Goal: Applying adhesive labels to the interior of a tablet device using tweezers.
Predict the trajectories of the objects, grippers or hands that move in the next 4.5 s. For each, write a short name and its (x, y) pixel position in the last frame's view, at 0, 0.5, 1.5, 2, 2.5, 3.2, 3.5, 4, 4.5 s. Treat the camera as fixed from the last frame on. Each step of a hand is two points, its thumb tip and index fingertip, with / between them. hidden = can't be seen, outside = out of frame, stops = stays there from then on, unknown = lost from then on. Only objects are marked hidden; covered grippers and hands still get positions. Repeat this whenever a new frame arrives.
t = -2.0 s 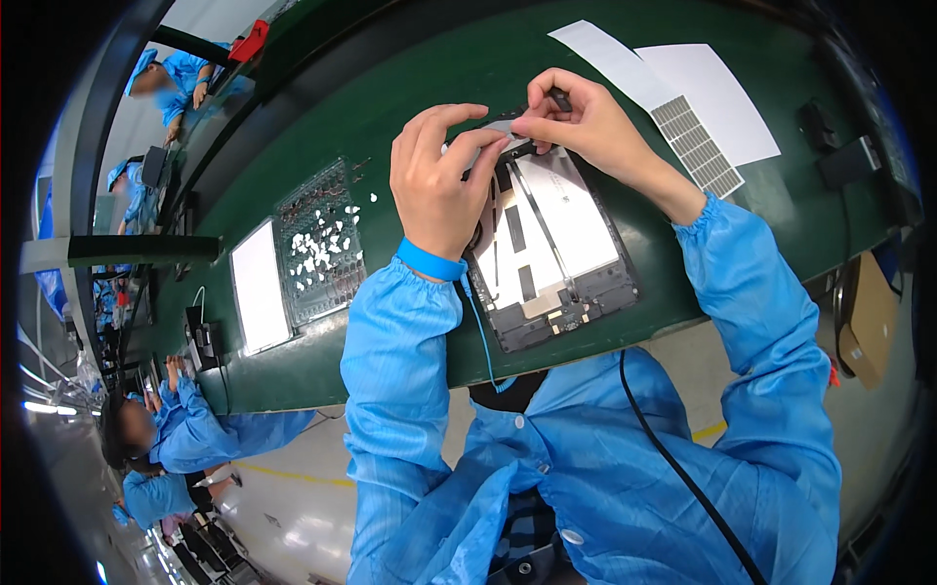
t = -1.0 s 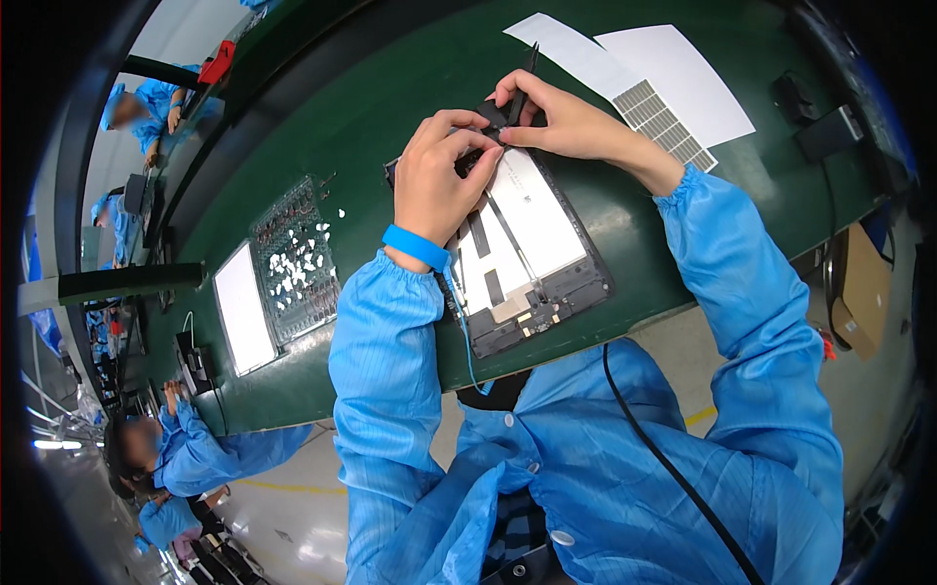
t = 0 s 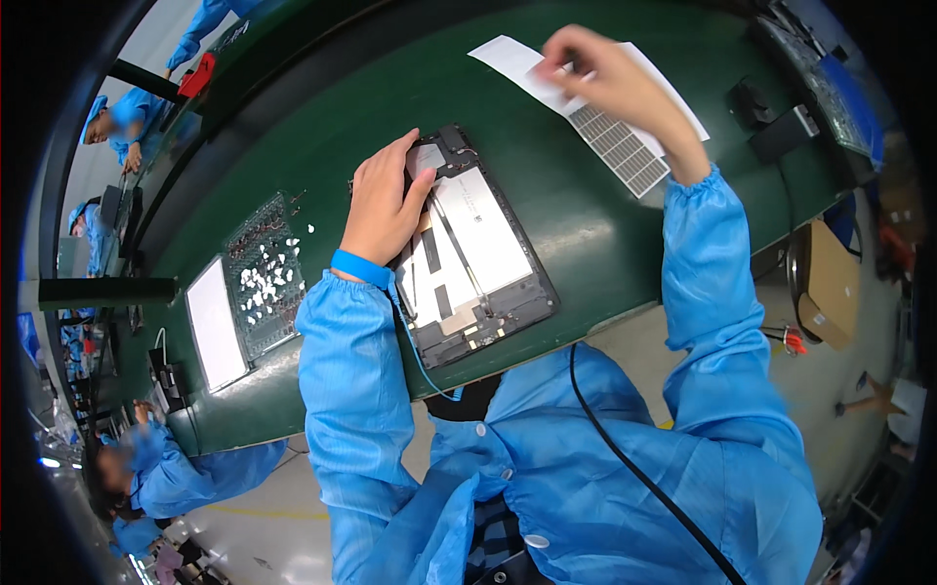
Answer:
black tweezers: (575, 64) (561, 97) (565, 91) (564, 90) (573, 70) (416, 127) (413, 129) (425, 107) (586, 94)
strip sheet of gray adhesive labels: (578, 111) (524, 140) (516, 144) stops
small gray adhesive label: hidden hidden hidden (537, 134) (539, 101) (398, 183) (394, 185) hidden hidden
left hand: (430, 171)/(414, 133) (484, 181)/(505, 152) (528, 179)/(544, 164) (534, 182)/(542, 164) (376, 166)/(380, 135) (370, 210)/(368, 182) (372, 210)/(371, 184) (385, 215)/(392, 193) (533, 186)/(538, 159)
right hand: (542, 77)/(550, 69) (552, 140)/(563, 115) (548, 93)/(554, 104) (541, 92)/(552, 103) (558, 59)/(554, 73) (399, 129)/(407, 143) (397, 133)/(406, 144) (405, 117)/(404, 120) (572, 90)/(570, 97)

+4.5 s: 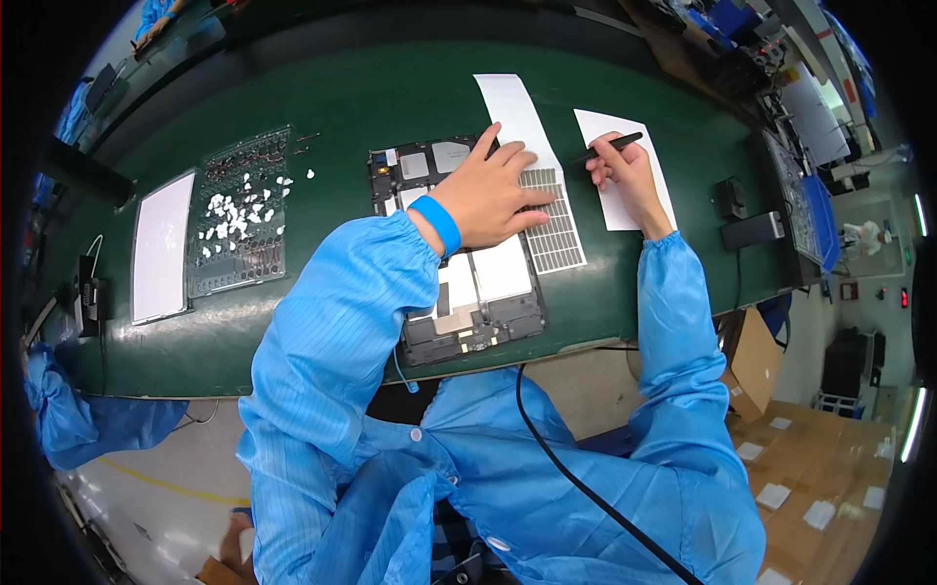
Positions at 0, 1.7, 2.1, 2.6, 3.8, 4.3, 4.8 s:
opened black tablet: (457, 256) (466, 254) (458, 253) (328, 44) stops
black tweezers: (606, 148) (509, 119) (505, 116) (541, 158) outside (573, 132) (584, 133)
strip sheet of gray adhesive labels: (536, 167) (543, 170) (543, 170) (543, 170) (543, 170) (516, 169) (516, 157)
left hand: (545, 209)/(554, 188) (448, 173)/(461, 157) (445, 178)/(463, 160) (425, 159)/(442, 129) (439, 137)/(435, 118) (472, 183)/(478, 170) (494, 212)/(497, 157)
right hand: (597, 140)/(590, 145) (490, 113)/(493, 129) (482, 118)/(487, 129) (521, 155)/(527, 161) (436, 2)/outside (559, 133)/(544, 120) (569, 119)/(546, 123)

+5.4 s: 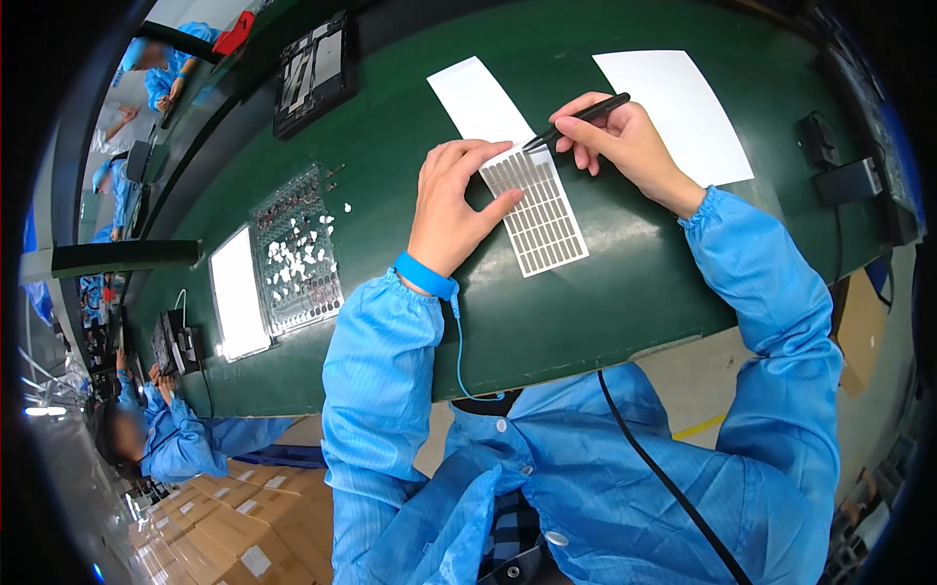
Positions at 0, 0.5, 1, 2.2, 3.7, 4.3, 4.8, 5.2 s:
black tweezers: (578, 120) (586, 118) (590, 123) (581, 127) (565, 115) (630, 97) (639, 91) (644, 90)
strip sheet of gray adhesive labels: (512, 154) (528, 155) (518, 158) (512, 164) (557, 155) (589, 139) stops
left hand: (514, 194)/(507, 148) (530, 186)/(520, 151) (541, 186)/(515, 144) (524, 178)/(505, 162) (498, 180)/(512, 146) (512, 179)/(518, 149) (508, 181)/(514, 152) unknown
right hand: (561, 125)/(551, 123) (567, 123)/(549, 116) (567, 128)/(548, 119) (571, 125)/(555, 125) (581, 138)/(567, 131) (644, 111)/(624, 102) (649, 105)/(633, 97) (655, 105)/(640, 98)

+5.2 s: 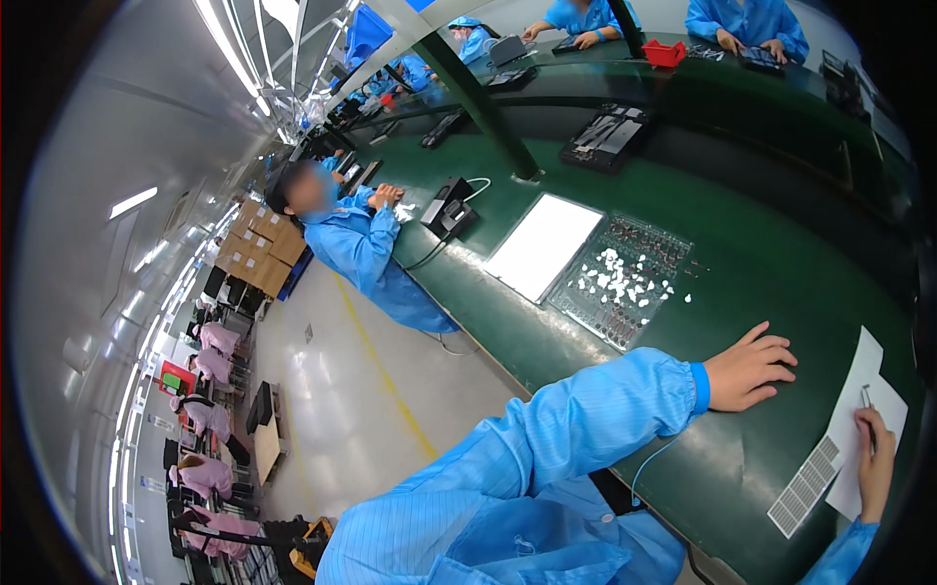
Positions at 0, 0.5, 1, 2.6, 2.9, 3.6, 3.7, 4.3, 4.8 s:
opened black tablet: (760, 60) (760, 60) (760, 60) (760, 60) (752, 73) (734, 101) (738, 119) (680, 474) (721, 422)
black tweezers: (870, 414) hidden hidden hidden hidden hidden hidden hidden (878, 392)

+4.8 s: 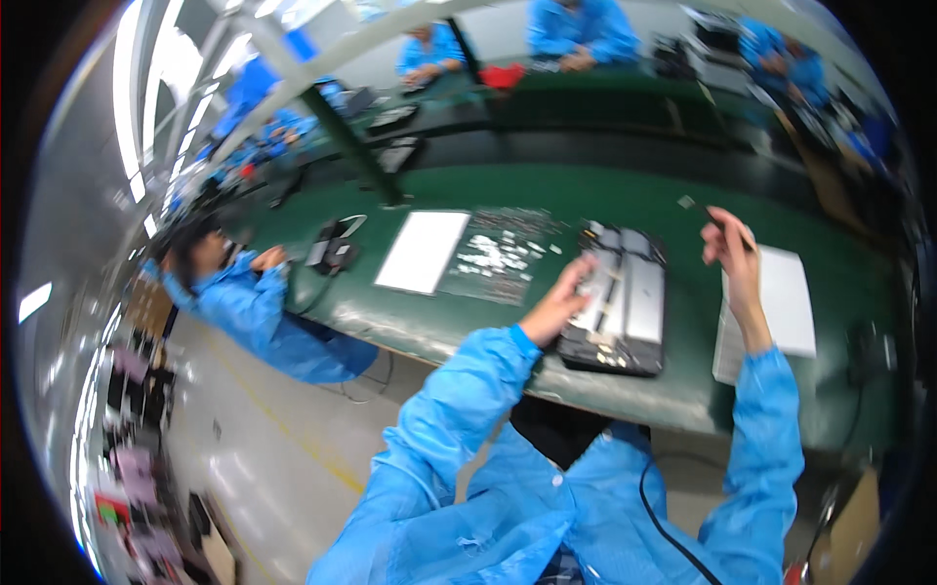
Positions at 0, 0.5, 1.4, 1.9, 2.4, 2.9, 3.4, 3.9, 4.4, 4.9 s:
opened black tablet: (616, 300) (631, 314) (632, 332) (632, 333) (630, 342) (636, 334) (638, 340) (638, 340) (636, 331) (634, 342)
black tweezers: (744, 238) (719, 238) (653, 245) (648, 250) (640, 248) (770, 260) (762, 294) (766, 294) (692, 243) (685, 253)
strip sheet of gray adhesive labels: (731, 329) (731, 329) (731, 329) (731, 329) (731, 329) (731, 329) (725, 303) stops
small gray adhesive label: (685, 202) (667, 238) (619, 270) (610, 271) hidden hidden hidden hidden hidden hidden
small gray adhesive label: hidden hidden hidden hidden hidden hidden hidden (734, 304) (661, 263) (654, 275)
left hand: (585, 296)/(584, 252) (601, 279)/(587, 232) (619, 295)/(615, 237) (611, 286)/(610, 251) (603, 284)/(609, 271) (625, 282)/(637, 274) (707, 336)/(729, 326) (711, 338)/(732, 326) (629, 263)/(640, 249) (637, 282)/(648, 270)
right hand: (729, 221)/(708, 209) (711, 231)/(697, 228) (642, 243)/(643, 248) (637, 245)/(635, 250) (633, 249)/(633, 248) (773, 258)/(770, 251) (759, 291)/(753, 289) (763, 286)/(758, 288) (690, 236)/(683, 243) (678, 245)/(674, 255)

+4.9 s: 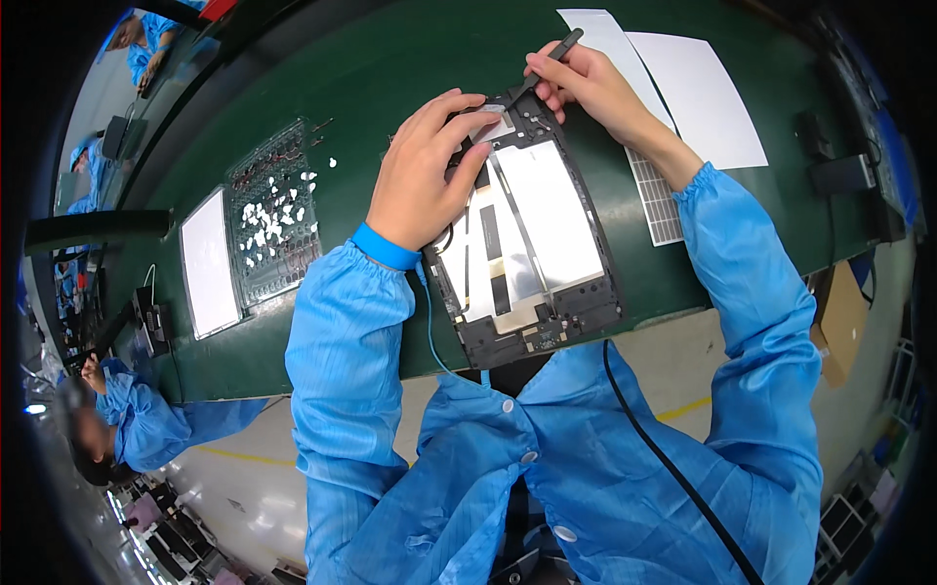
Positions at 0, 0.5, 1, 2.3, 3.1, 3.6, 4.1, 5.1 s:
opened black tablet: (520, 234) (512, 228) (518, 220) (485, 233) (491, 242) (488, 249) (504, 219) (373, 7)
black tweezers: (545, 69) (536, 68) (556, 85) (553, 90) (535, 78) (526, 89) (594, 141) outside
left hand: (483, 146)/(493, 119) (481, 151)/(497, 129) (304, 164)/(296, 153) (494, 139)/(491, 124) (486, 144)/(497, 131) (495, 151)/(486, 142) (443, 133)/(432, 111) (448, 108)/(455, 92)
right hand: (529, 61)/(527, 77) (522, 78)/(518, 75) (541, 109)/(519, 88) (525, 93)/(510, 79) (510, 122)/(501, 88) (506, 133)/(500, 93) (551, 205)/(580, 158) outside

